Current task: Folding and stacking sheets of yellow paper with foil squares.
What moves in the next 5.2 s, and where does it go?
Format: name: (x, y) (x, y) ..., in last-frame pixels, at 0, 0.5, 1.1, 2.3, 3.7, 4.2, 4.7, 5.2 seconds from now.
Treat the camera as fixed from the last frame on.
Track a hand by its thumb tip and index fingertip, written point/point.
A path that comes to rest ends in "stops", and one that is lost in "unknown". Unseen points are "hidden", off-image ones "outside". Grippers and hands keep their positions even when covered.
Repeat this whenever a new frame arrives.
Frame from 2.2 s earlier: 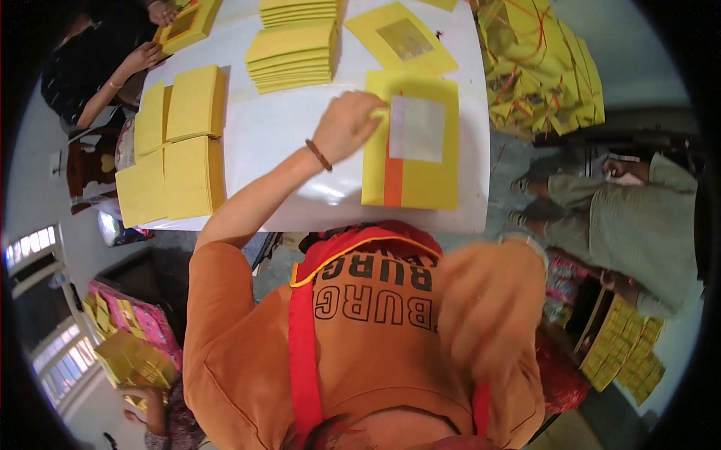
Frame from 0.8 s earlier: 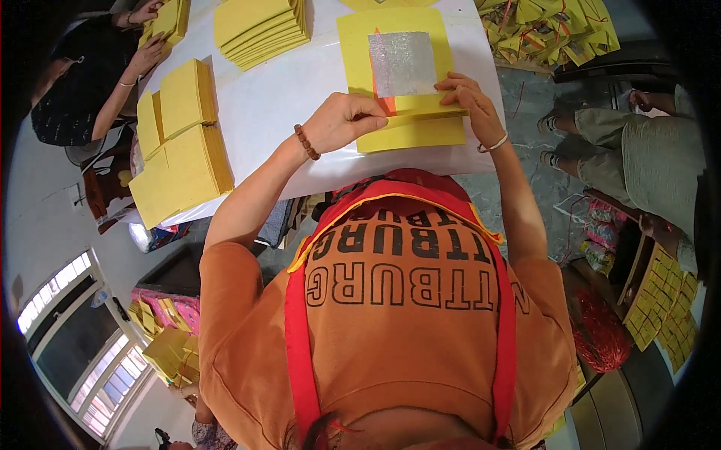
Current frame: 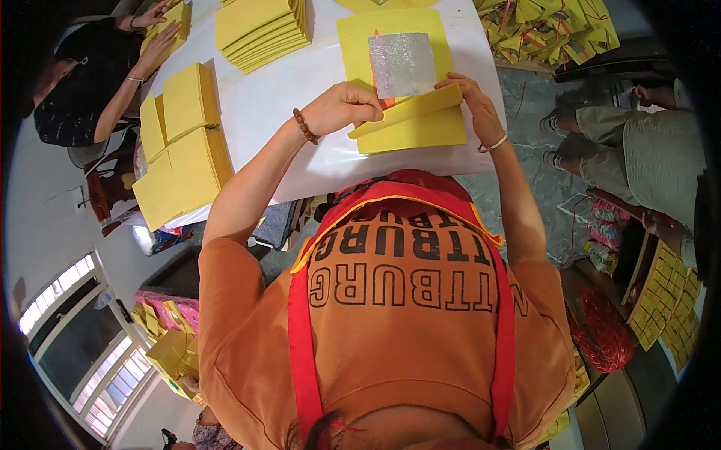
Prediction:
yellow paper sheets with foil square: (400, 74) (400, 75) (401, 73) (396, 63) (393, 57) (388, 52) (389, 58) outside
left hand: (377, 115)/(378, 122) (378, 117)/(380, 124) (380, 116)/(382, 114) (361, 82)/(362, 93) (418, 99)/(421, 65) (383, 89)/(393, 56) (402, 111)/(403, 64) (261, 24)/outside
right hand: (464, 88)/(442, 91) (473, 96)/(440, 91) (443, 110)/(439, 92) (441, 76)/(444, 63) (422, 76)/(424, 40) (398, 95)/(395, 57) (410, 86)/(404, 48) (461, 8)/outside

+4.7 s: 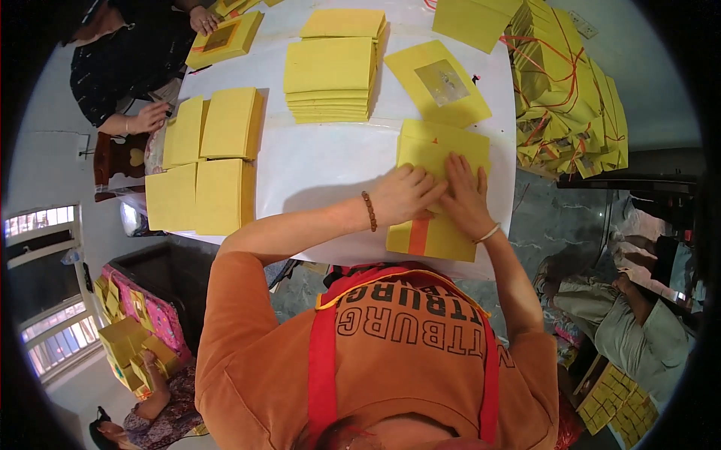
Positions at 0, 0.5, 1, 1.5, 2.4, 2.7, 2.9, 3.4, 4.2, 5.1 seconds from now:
yellow paper sheets with foil square: (442, 178) (378, 77) (344, 77) (341, 75) (326, 68) stops
left hand: (430, 216)/(445, 176) (343, 94)/(366, 69) (339, 101)/(342, 79) (332, 114)/(347, 76) (407, 248)/(424, 223) (408, 243)/(412, 231) (406, 234)/(405, 229) (404, 223)/(400, 227) (404, 224)/(403, 225) (397, 204)/(397, 195)
right hand: (442, 194)/(449, 159) (513, 146)/(514, 125) (362, 85)/(371, 75) (423, 91)/(420, 67) (457, 218)/(456, 209) (461, 218)/(455, 217) (475, 212)/(457, 217) (490, 213)/(458, 214) (460, 235)/(456, 210) (467, 216)/(469, 209)

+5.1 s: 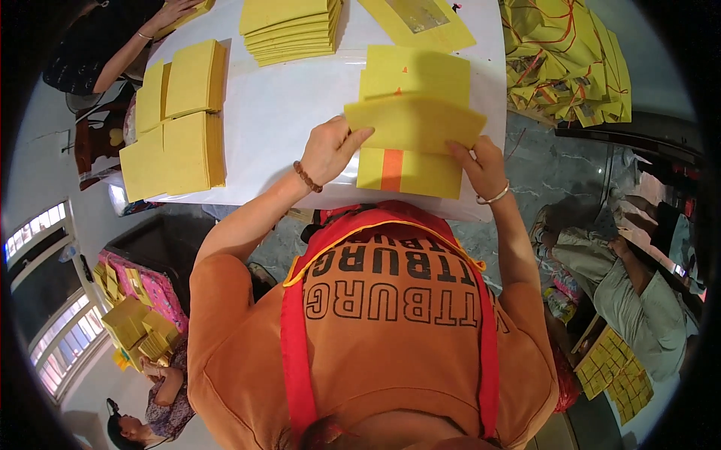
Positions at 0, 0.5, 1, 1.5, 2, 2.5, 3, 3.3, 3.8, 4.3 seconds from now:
yellow paper sheets with foil square: (415, 121) (413, 111) (415, 110) (415, 114) (414, 109) (415, 108) (297, 87) stops
left hand: (368, 137)/(369, 128) (374, 109)/(366, 125) (386, 102)/(367, 83) (422, 147)/(425, 110) (406, 147)/(413, 108) (407, 137)/(421, 116) (294, 109)/(297, 88) (305, 108)/(299, 90) (299, 97)/(299, 85) (382, 182)/(384, 169)
right hand: (451, 150)/(453, 142) (450, 131)/(457, 112) (450, 129)/(457, 113) (424, 128)/(431, 93) (411, 141)/(415, 103) (479, 107)/(481, 77) (478, 123)/(473, 108) (468, 129)/(462, 115) (433, 149)/(433, 129) (439, 145)/(437, 136)

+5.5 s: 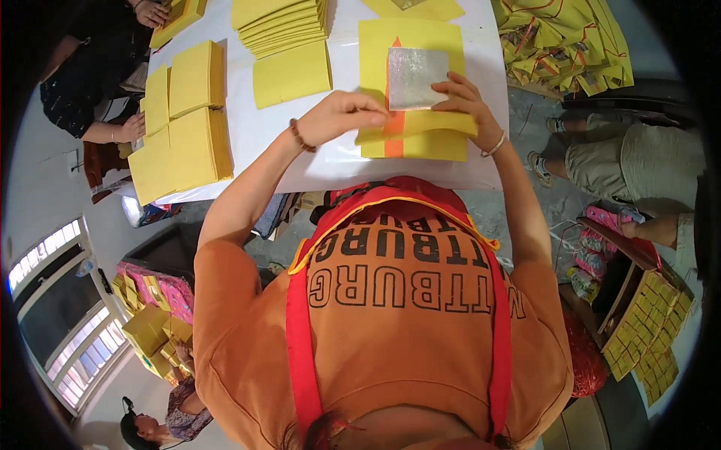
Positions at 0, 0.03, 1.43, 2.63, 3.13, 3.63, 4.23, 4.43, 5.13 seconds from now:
yellow paper sheets with foil square: (415, 88) (415, 87) (410, 87) (417, 86) (410, 75) (295, 74) (297, 75) (298, 75) (290, 74)
left hand: (377, 124)/(383, 117) (376, 126)/(383, 115) (368, 92)/(362, 106) (399, 127)/(411, 103) (396, 104)/(410, 80) (294, 94)/(301, 67) (302, 101)/(300, 74) (309, 99)/(300, 74) (385, 152)/(395, 129)
right hand: (443, 120)/(435, 106) (442, 121)/(435, 107) (445, 98)/(450, 81) (416, 114)/(416, 79) (495, 67)/(490, 48) (492, 90)/(484, 75) (476, 95)/(472, 79) (476, 97)/(472, 81) (436, 123)/(432, 107)

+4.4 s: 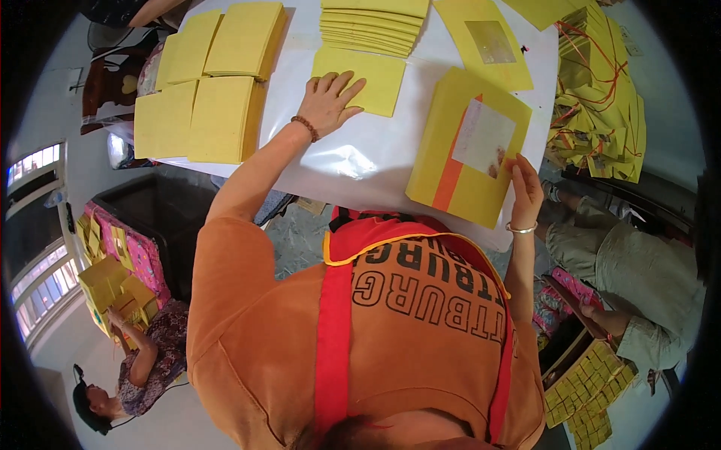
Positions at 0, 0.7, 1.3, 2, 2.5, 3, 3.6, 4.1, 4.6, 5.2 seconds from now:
yellow paper sheets with foil square: (474, 147) (474, 147) (474, 145) (478, 148) (477, 151) (466, 177) (470, 145) stops
left hand: (359, 109)/(360, 80) (429, 198)/(447, 181) (432, 175)/(430, 174) (436, 171)/(430, 173) (431, 165)/(448, 148) (408, 184)/(431, 179) (431, 133)/(421, 145) (460, 144)/(466, 114) (462, 174)/(474, 144) (457, 176)/(482, 160)
right hand: (516, 171)/(517, 154) (476, 184)/(479, 169) (512, 173)/(485, 170) (508, 204)/(487, 166) (490, 176)/(489, 163) (488, 208)/(485, 200) (493, 170)/(502, 154) (492, 169)/(502, 153) (466, 167)/(478, 135) (478, 164)/(483, 131)

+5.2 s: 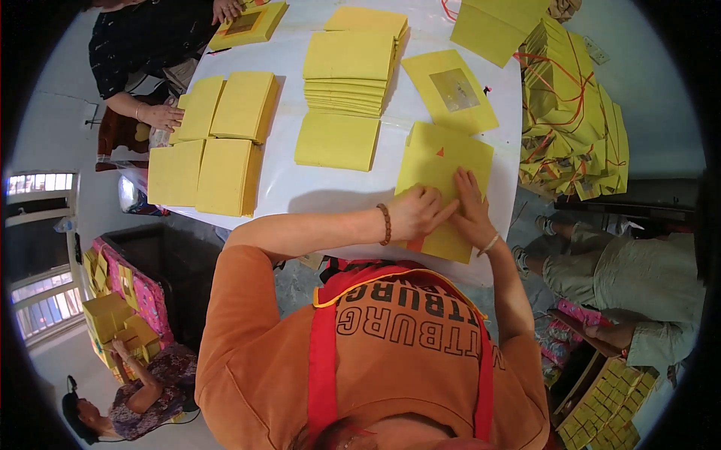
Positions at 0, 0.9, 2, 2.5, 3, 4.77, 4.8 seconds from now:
yellow paper sheets with foil square: (443, 189) (339, 141) stops
yellow paper sheets with foil square: hidden (442, 193) (442, 193) (441, 194) (441, 192) (433, 219) (434, 218)
left hand: (432, 221)/(453, 203) (332, 163)/(348, 141) (398, 227)/(413, 204) (405, 227)/(401, 222) (403, 219)/(400, 221) (386, 227)/(406, 220) (386, 229)/(405, 220)
right hand: (452, 208)/(454, 175) (484, 202)/(483, 186) (447, 222)/(445, 214) (473, 207)/(458, 209) (487, 206)/(458, 206) (458, 242)/(456, 235) (459, 244)/(455, 237)

